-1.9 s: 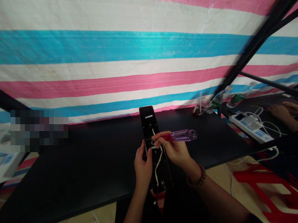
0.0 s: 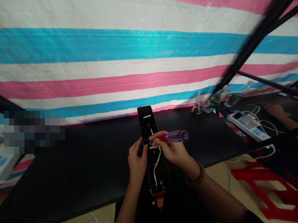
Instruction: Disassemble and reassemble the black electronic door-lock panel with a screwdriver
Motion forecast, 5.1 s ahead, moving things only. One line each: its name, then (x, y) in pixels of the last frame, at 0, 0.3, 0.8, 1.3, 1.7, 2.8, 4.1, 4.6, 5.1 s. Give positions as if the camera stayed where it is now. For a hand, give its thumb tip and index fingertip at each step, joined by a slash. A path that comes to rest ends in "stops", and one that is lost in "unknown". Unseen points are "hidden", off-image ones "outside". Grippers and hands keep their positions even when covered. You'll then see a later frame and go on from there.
screwdriver with purple and red handle: (168, 138) (161, 135) (150, 129) (149, 131) (153, 129) (149, 128) (158, 123) (151, 131) (151, 132)
right hand: (155, 140)/(150, 140) (152, 139)/(146, 140) (143, 137)/(140, 140) (142, 139)/(139, 141) (146, 136)/(140, 139) (142, 137)/(142, 137) (147, 133)/(149, 136) (146, 137)/(144, 139) (147, 138)/(144, 142)

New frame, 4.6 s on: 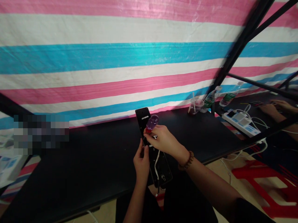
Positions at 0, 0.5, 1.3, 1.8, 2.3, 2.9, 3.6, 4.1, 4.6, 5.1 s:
screwdriver with purple and red handle: (149, 128) (150, 129) (143, 133) (192, 145) (190, 148) (194, 150) (192, 148) (191, 123) (160, 92) (157, 94)
left hand: (147, 146)/(142, 139) (147, 146)/(142, 139) (147, 146)/(143, 140) (125, 151)/(123, 147) (140, 149)/(139, 148) (146, 148)/(146, 148) (143, 148)/(143, 148) (135, 126)/(140, 126) (145, 115)/(138, 111) (145, 116)/(137, 111)
right hand: (145, 134)/(143, 136) (146, 135)/(143, 139) (142, 138)/(141, 142) (173, 140)/(169, 138) (179, 149)/(174, 149) (176, 150)/(170, 148) (170, 150)/(163, 148) (175, 121)/(167, 123) (152, 95)/(152, 102) (149, 97)/(150, 104)

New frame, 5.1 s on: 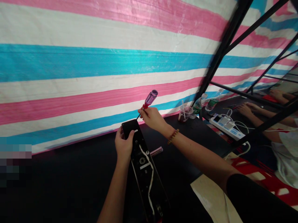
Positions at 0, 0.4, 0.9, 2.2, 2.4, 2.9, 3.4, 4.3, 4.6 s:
screwdriver with purple and red handle: (146, 105) (139, 105) (137, 104) (139, 102) (136, 101) (137, 101) (163, 125) (166, 144) (166, 144)
left hand: (134, 130)/(124, 125) (134, 130)/(125, 125) (132, 131)/(125, 125) (132, 131)/(124, 125) (132, 131)/(124, 125) (132, 131)/(124, 125) (130, 132)/(124, 127) (126, 133)/(130, 128) (126, 133)/(132, 129)
right hand: (137, 109)/(139, 117) (132, 111)/(137, 117) (132, 111)/(133, 112) (131, 110)/(134, 107) (131, 108)/(133, 108) (132, 107)/(134, 108) (161, 124)/(164, 130) (138, 125)/(132, 129) (138, 127)/(134, 130)

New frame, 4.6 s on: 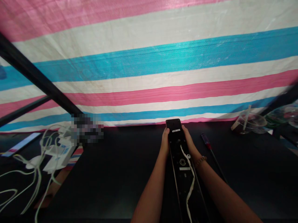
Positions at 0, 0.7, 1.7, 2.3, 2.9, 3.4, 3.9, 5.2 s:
left hand: (169, 128)/(173, 125) (168, 129)/(167, 125) (168, 129)/(167, 128) (169, 128)/(166, 126) (170, 130)/(169, 124) unknown
right hand: (181, 125)/(175, 127) (179, 130)/(177, 123) (179, 130)/(177, 126) (180, 127)/(176, 128) (182, 126)/(177, 130) (182, 127)/(178, 133) (181, 127)/(178, 131) (179, 128)/(176, 126)

